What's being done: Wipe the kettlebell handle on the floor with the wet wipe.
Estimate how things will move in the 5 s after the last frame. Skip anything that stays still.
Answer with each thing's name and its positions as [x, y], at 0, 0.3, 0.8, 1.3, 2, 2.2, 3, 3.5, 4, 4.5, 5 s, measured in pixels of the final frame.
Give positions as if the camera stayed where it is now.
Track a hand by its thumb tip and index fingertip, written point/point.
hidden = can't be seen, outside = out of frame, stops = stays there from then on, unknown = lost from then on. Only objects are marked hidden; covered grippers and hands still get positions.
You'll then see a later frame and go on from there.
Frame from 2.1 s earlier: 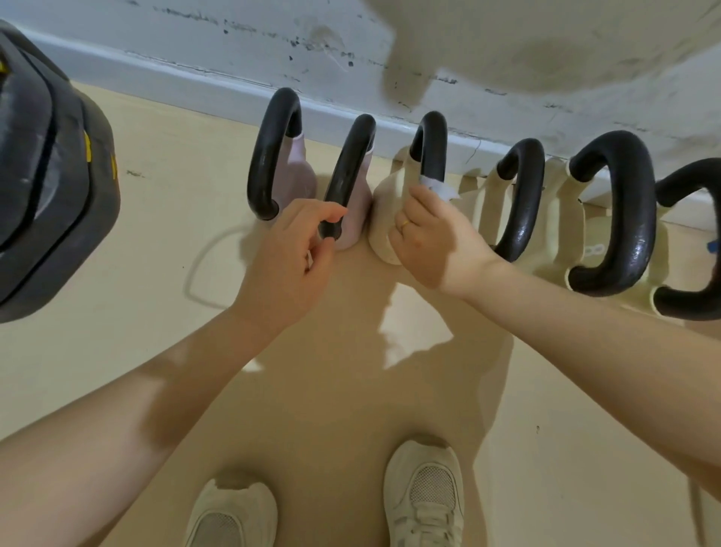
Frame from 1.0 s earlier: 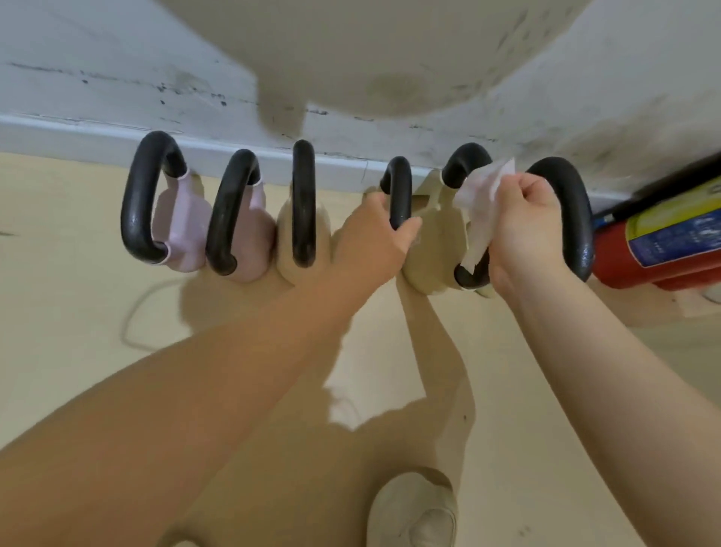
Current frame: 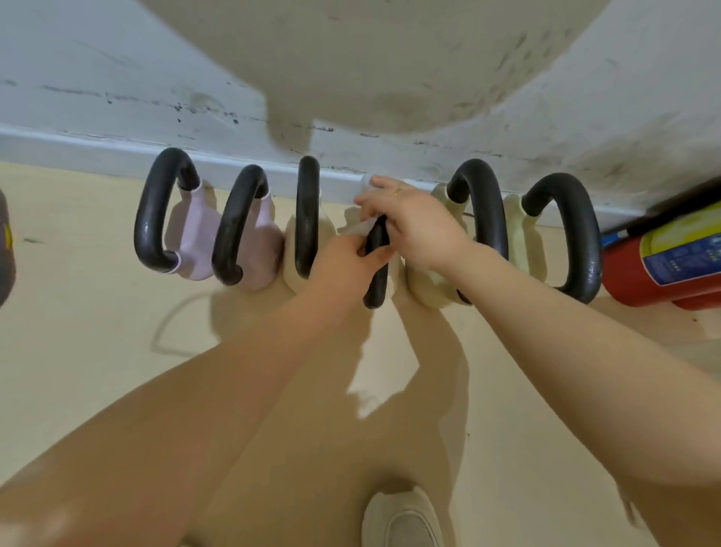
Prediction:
white wet wipe: [365, 203] [361, 227] [347, 237] [404, 197] [404, 195] [405, 196] [392, 207] [393, 243] [393, 247] [382, 280] [445, 154]
beige kettlebell: [377, 248] [379, 259] [372, 268] [385, 255] [391, 249] [389, 243] [382, 247] [391, 230] stops
left hand: [391, 243]/[382, 262] [391, 260]/[375, 282] [379, 272]/[365, 291] [397, 261]/[383, 278] [403, 245]/[402, 260] [393, 235]/[397, 252] [364, 237]/[375, 239] [377, 234]/[391, 237] [360, 234]/[358, 233] [357, 251]/[377, 252] [371, 246]/[387, 251]
right hand: [391, 216]/[368, 220] [389, 217]/[362, 220] [332, 191]/[355, 230] [410, 186]/[382, 205] [411, 191]/[398, 182] [399, 224]/[392, 198] [381, 260]/[394, 261] [408, 243]/[399, 231] [374, 252]/[387, 246] [369, 279]/[388, 247] [472, 138]/[467, 115]

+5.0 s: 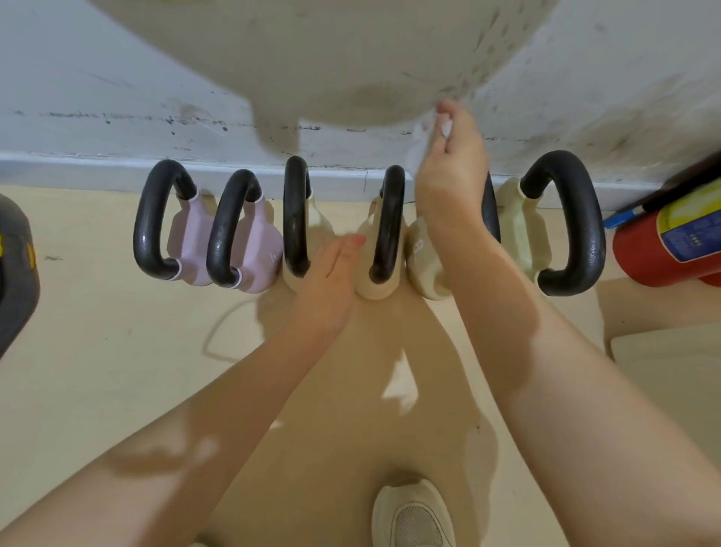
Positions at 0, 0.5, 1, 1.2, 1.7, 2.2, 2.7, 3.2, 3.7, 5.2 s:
white wet wipe: [424, 141] [529, 187] [549, 168] [549, 153] [458, 174] [453, 182] [441, 187] [449, 198] [464, 178] [472, 266]
pale yellow kettlebell: [442, 246] [442, 246] [464, 225] [461, 231] [436, 254] [446, 254] [448, 252] [455, 246] [460, 234] [457, 219]
left hand: [354, 239]/[374, 244] [461, 212]/[457, 191] [506, 192]/[490, 199] [498, 209]/[481, 204] [456, 259]/[446, 241] [476, 258]/[463, 241] [479, 236]/[466, 224] [487, 224]/[474, 215] [496, 209]/[488, 206] [449, 240]/[454, 245]
right hand: [448, 122]/[444, 99] [586, 158]/[550, 155] [562, 174]/[549, 156] [568, 153]/[561, 147] [470, 160]/[457, 170] [465, 151]/[424, 165] [412, 150]/[421, 191] [399, 166]/[420, 203] [459, 150]/[440, 153] [447, 260]/[469, 247]

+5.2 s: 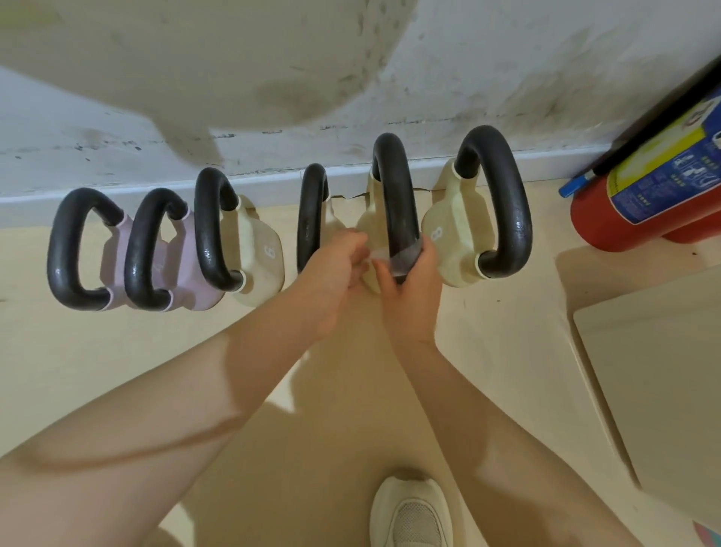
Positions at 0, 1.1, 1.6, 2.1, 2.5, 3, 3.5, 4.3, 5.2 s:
white wet wipe: [400, 259] [382, 255] [408, 246] [410, 307] [457, 235] [505, 206] [565, 132] [464, 147] [505, 179]
pale yellow kettlebell: [474, 212] [474, 212] [474, 212] [474, 212] [474, 212] [474, 212] [489, 207] [483, 214] [492, 203]
left hand: [366, 237]/[377, 240] [322, 212]/[357, 241] [339, 204]/[370, 223] [377, 212]/[396, 226] [425, 202]/[440, 198] [488, 169]/[487, 173] [542, 170]/[505, 177] [527, 199]/[502, 185] [532, 211]/[523, 192]
right hand: [373, 256]/[395, 239] [393, 306]/[405, 289] [400, 273]/[394, 223] [408, 299]/[402, 262] [466, 211]/[455, 197] [529, 188]/[509, 193] [602, 90]/[563, 107] [472, 127]/[450, 141] [501, 168]/[485, 176]

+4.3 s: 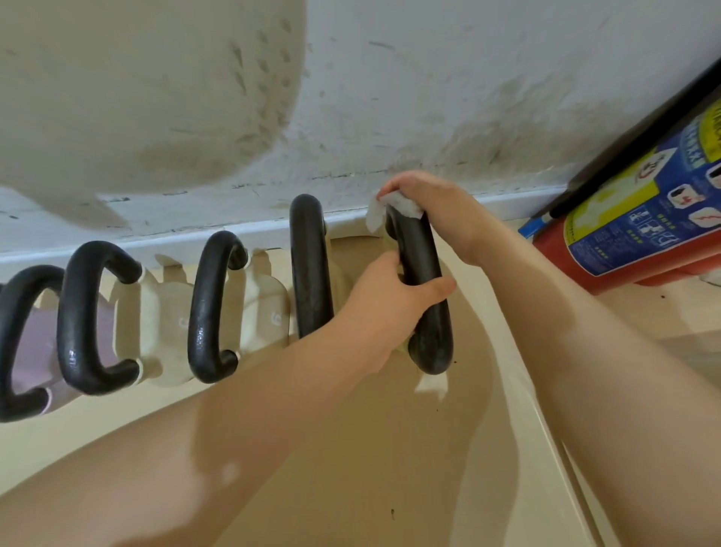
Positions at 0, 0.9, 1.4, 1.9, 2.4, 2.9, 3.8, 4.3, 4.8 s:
white wet wipe: [392, 208] [437, 248] [453, 332] [436, 326] [420, 320] [405, 314] [452, 293] [448, 330] [500, 308]
pale yellow kettlebell: [415, 288] [423, 275] [415, 276] [413, 278] [415, 279] [417, 273] stops
left hand: [459, 276]/[433, 257] [465, 292]/[457, 264] [445, 300]/[405, 251] [395, 257]/[380, 258] [370, 220]/[349, 234] [365, 230]/[391, 268] [441, 293]/[441, 282] [409, 295]/[418, 257] [419, 311]/[427, 279]
right hand: [399, 186]/[376, 200] [430, 236]/[415, 243] [430, 343]/[429, 319] [436, 291]/[460, 244] [390, 258]/[412, 275] [440, 336]/[406, 315] [430, 324]/[448, 280] [437, 338]/[417, 327] [530, 306]/[503, 286]

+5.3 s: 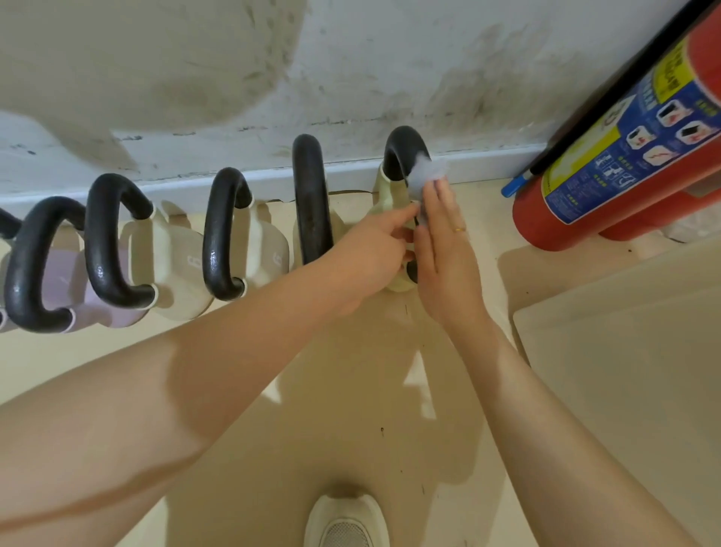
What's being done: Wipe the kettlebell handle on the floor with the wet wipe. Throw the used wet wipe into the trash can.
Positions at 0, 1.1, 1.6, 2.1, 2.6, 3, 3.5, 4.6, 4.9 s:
white wet wipe: [426, 177] hidden hidden hidden hidden hidden hidden [302, 220] [293, 223]
beige kettlebell: [149, 250] [134, 258] [145, 256] [151, 255] [141, 234] [148, 242] [153, 253] stops
beige kettlebell: [246, 238] [246, 238] [246, 238] [246, 238] [238, 250] [241, 249] [231, 237] [243, 231] [243, 231]
pale yellow kettlebell: [314, 205] [314, 205] [314, 205] [314, 205] [314, 205] [314, 205] [308, 228] [318, 221] [318, 221]
left hand: [402, 244]/[421, 200] [39, 239]/[41, 242] [47, 244]/[67, 257] [45, 245]/[66, 259] [138, 269]/[108, 242] [125, 273]/[106, 243] [220, 294]/[216, 270] [241, 209]/[277, 222] [230, 217]/[289, 231]
right hand: [420, 216]/[428, 177] [75, 243]/[118, 244] [103, 236]/[130, 238] [99, 236]/[134, 234] [211, 279]/[240, 264] [217, 275]/[243, 262] [289, 254]/[334, 210] [319, 201]/[305, 175] [297, 208]/[269, 183]

